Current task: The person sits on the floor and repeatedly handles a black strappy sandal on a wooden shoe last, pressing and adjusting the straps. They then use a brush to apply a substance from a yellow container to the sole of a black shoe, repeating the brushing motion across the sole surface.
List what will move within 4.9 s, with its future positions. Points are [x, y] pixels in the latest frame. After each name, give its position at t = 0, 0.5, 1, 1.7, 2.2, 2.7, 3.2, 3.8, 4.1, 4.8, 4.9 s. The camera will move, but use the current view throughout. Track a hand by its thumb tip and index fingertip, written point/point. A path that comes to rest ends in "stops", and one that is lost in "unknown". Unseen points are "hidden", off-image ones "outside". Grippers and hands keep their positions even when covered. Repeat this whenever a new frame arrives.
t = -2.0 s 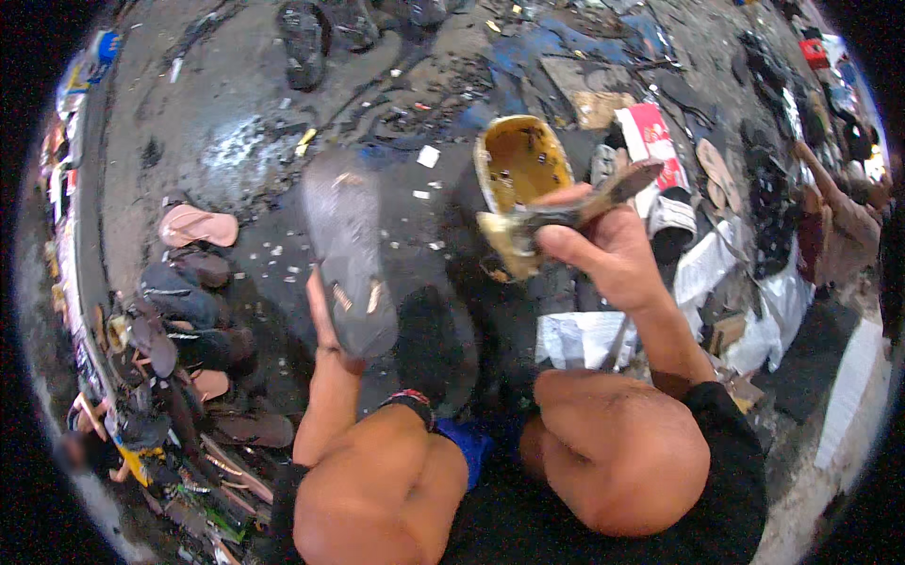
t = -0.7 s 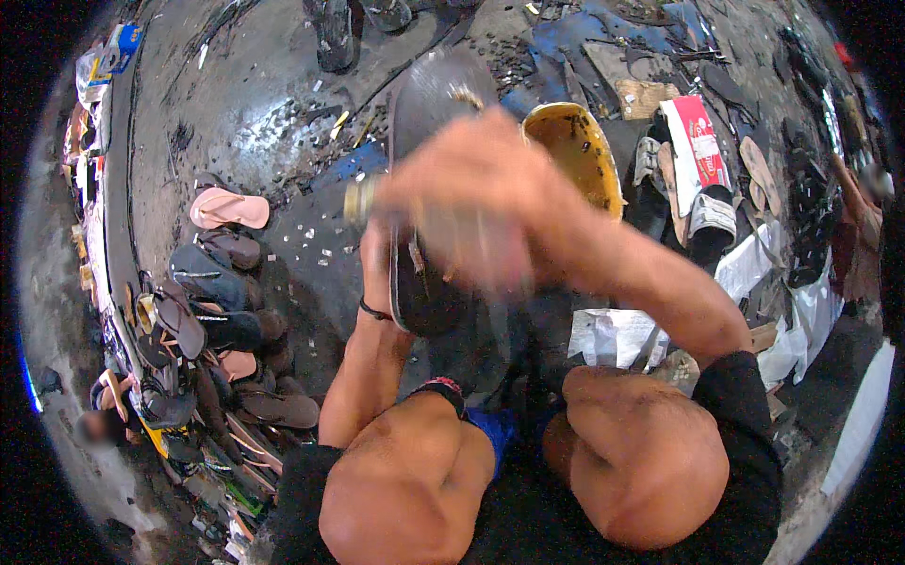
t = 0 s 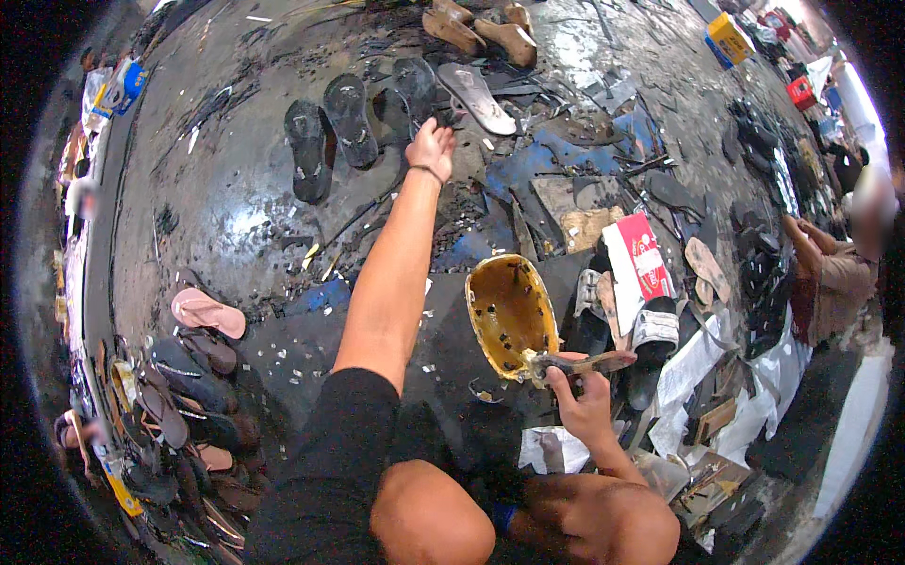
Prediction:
wooden-handled glue brush: [577, 364] [570, 303] [571, 368] [371, 385] [412, 256] [406, 437] [571, 383] [400, 496] [395, 497] [386, 465] [403, 433]
black-soled flip-flop with pale straps: [477, 99] [499, 109] stops
pink flip-flop with black sole: [208, 312] [202, 306] [332, 381] [371, 422] [367, 405] [326, 379] [338, 418] [314, 332] [313, 325] [324, 321] [315, 287]
left hand: [427, 121]/[438, 125] [254, 278]/[233, 289] [367, 399]/[341, 356] [327, 352]/[361, 331] [307, 372]/[337, 335] [282, 360]/[304, 339] [313, 422]/[336, 413] [281, 345]/[312, 326] [275, 340]/[298, 318] [299, 302]/[322, 289] [288, 289]/[307, 275]
right hand: [552, 370]/[554, 359] [543, 315]/[548, 302] [559, 376]/[569, 371] [374, 375]/[363, 361] [385, 313]/[392, 296] [406, 444]/[400, 428] [562, 397]/[574, 384] [397, 467]/[363, 453] [390, 462]/[360, 443] [389, 469]/[355, 455] [400, 451]/[382, 437]

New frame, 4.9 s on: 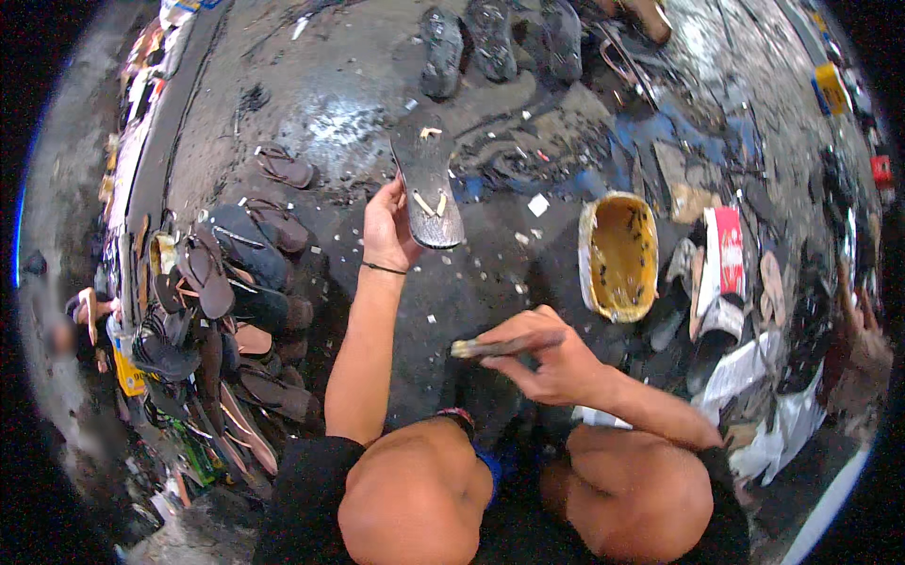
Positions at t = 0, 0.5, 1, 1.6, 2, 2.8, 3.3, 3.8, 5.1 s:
wooden-handled glue brush: [506, 343] [658, 278] [663, 298] [628, 331] [646, 304] [520, 336] [578, 189] [683, 255] [493, 350]
pink flip-flop with black sole: [427, 181] [375, 72] stops
brown flip-flop with black sole: [284, 167] [269, 169] [328, 147] [447, 296] [496, 287] [465, 287] [439, 281] [430, 330] [489, 201]
left hand: [396, 177]/[421, 167] [307, 146]/[285, 159] [323, 140]/[312, 142] [450, 329]/[436, 293] [512, 318]/[514, 278] [406, 256]/[461, 244] [379, 258]/[423, 236] [404, 338]/[439, 342] [429, 250]/[475, 234]
right hand: [496, 365]/[482, 344] [631, 286]/[635, 274] [646, 308]/[656, 307] [620, 334]/[627, 325] [622, 316]/[623, 290] [516, 319]/[515, 299] [537, 237]/[539, 216] [658, 254]/[668, 240] [497, 339]/[472, 317]

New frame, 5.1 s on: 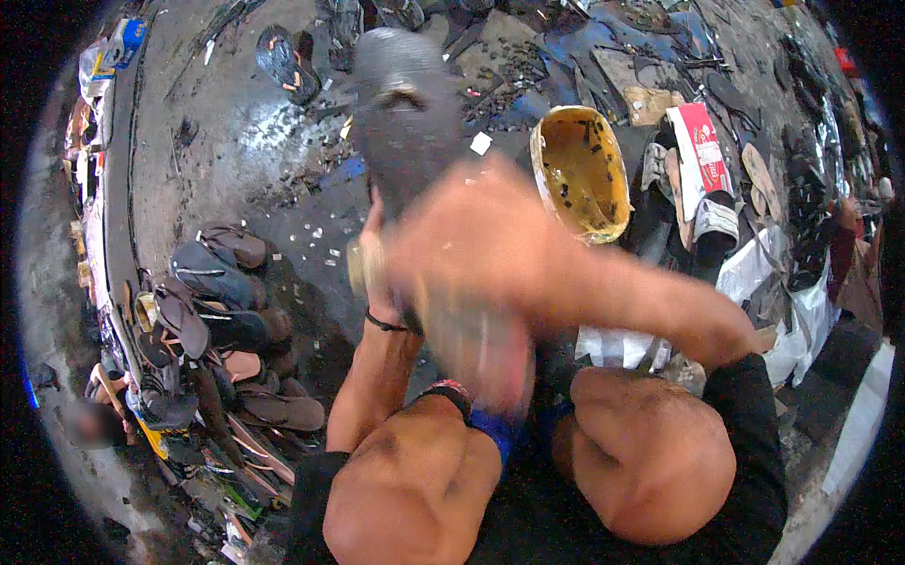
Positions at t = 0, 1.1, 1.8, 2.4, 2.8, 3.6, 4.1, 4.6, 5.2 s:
wooden-handled glue brush: [441, 311] [613, 169] [608, 254] [441, 245] [451, 285] [573, 152] [631, 247] [470, 374] [440, 186]
brown flip-flop with black sole: [407, 148] [395, 74] stops
brown flip-flop with black sole: [181, 318] [181, 318] [405, 256] [421, 248] [409, 250] [376, 313] [388, 262] [339, 188] [431, 205]
left hand: [360, 218]/[406, 188] [370, 232]/[365, 217] [433, 297]/[410, 266] [378, 217]/[419, 201] [351, 236]/[396, 205] [317, 275]/[351, 247] [360, 259]/[393, 249] [302, 223]/[339, 189] [363, 193]/[413, 179]
right hand: [446, 297]/[403, 280] [607, 175]/[615, 160] [608, 264]/[608, 258] [432, 261]/[420, 233] [448, 306]/[432, 287] [541, 187]/[546, 177] [610, 273]/[610, 252] [453, 343]/[411, 327] [433, 270]/[401, 257]

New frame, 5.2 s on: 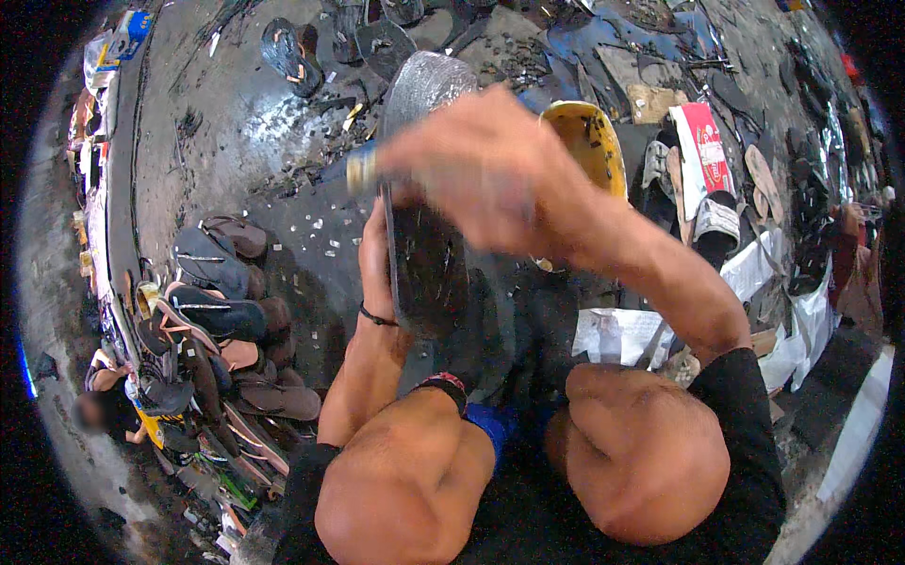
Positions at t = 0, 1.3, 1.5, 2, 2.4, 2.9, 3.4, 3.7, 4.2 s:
wooden-handled glue brush: [431, 177] [648, 197] [638, 207] [657, 272] [575, 224] [447, 72] [500, 64] [468, 110] [616, 139]
brown flip-flop with black sole: [427, 198] [334, 117] stops
black strappy sandal: [165, 393] [165, 393] [164, 401] [407, 267] [398, 239] [423, 244] [398, 247] [383, 245] [357, 252]
left hand: [359, 185]/[409, 172] [143, 362]/[121, 357] [138, 383]/[128, 368] [383, 304]/[360, 277] [422, 236]/[412, 214] [345, 227]/[401, 198] [343, 232]/[387, 201] [319, 231]/[362, 197] [308, 232]/[341, 201]
right hand: [424, 261]/[391, 246] [632, 207]/[643, 195] [626, 222]/[639, 208] [637, 275]/[640, 268] [551, 239]/[548, 216] [433, 135]/[417, 103] [451, 94]/[454, 76] [448, 157]/[440, 142] [598, 149]/[607, 141]

